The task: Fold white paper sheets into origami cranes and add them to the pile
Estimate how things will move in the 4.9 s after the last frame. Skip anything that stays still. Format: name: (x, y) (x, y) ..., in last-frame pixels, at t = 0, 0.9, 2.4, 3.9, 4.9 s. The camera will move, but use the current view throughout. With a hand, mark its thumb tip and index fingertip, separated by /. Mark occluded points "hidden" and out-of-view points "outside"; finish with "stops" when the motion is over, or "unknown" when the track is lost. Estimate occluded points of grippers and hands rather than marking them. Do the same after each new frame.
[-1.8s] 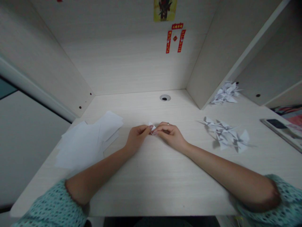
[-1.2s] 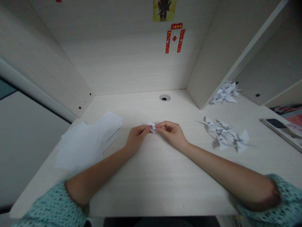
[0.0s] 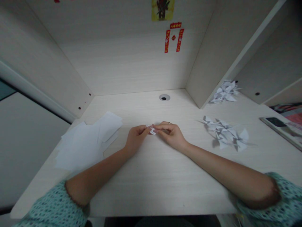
left hand: (153, 128)/(153, 135) (150, 125)/(153, 132) (153, 128)/(154, 122) (156, 132)/(154, 123) (155, 132)/(154, 130)

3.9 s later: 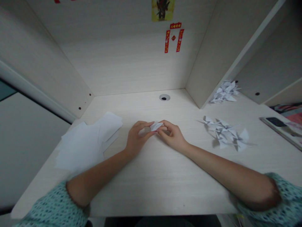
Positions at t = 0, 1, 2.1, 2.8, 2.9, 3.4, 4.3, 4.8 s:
left hand: (156, 133)/(154, 123) (155, 132)/(154, 131) (155, 131)/(153, 134) (156, 132)/(152, 137) (156, 132)/(152, 137) (158, 134)/(155, 138) (156, 132)/(152, 136) (157, 131)/(151, 138)
right hand: (157, 130)/(155, 129) (156, 131)/(156, 130) (156, 129)/(155, 128) (156, 128)/(155, 130) (156, 128)/(154, 130) (157, 126)/(157, 126) (161, 122)/(160, 124) (156, 128)/(157, 127)

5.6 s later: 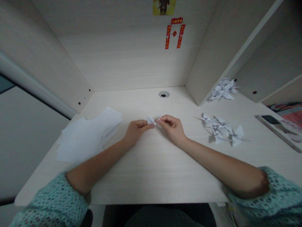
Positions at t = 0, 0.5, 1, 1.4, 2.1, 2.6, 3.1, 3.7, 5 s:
right hand: (157, 121)/(157, 123) (157, 121)/(157, 123) (157, 122)/(157, 123) (157, 120)/(158, 121) (159, 120)/(159, 121) (166, 113)/(165, 115) (160, 120)/(157, 112) (160, 120)/(157, 117) (159, 122)/(158, 120)

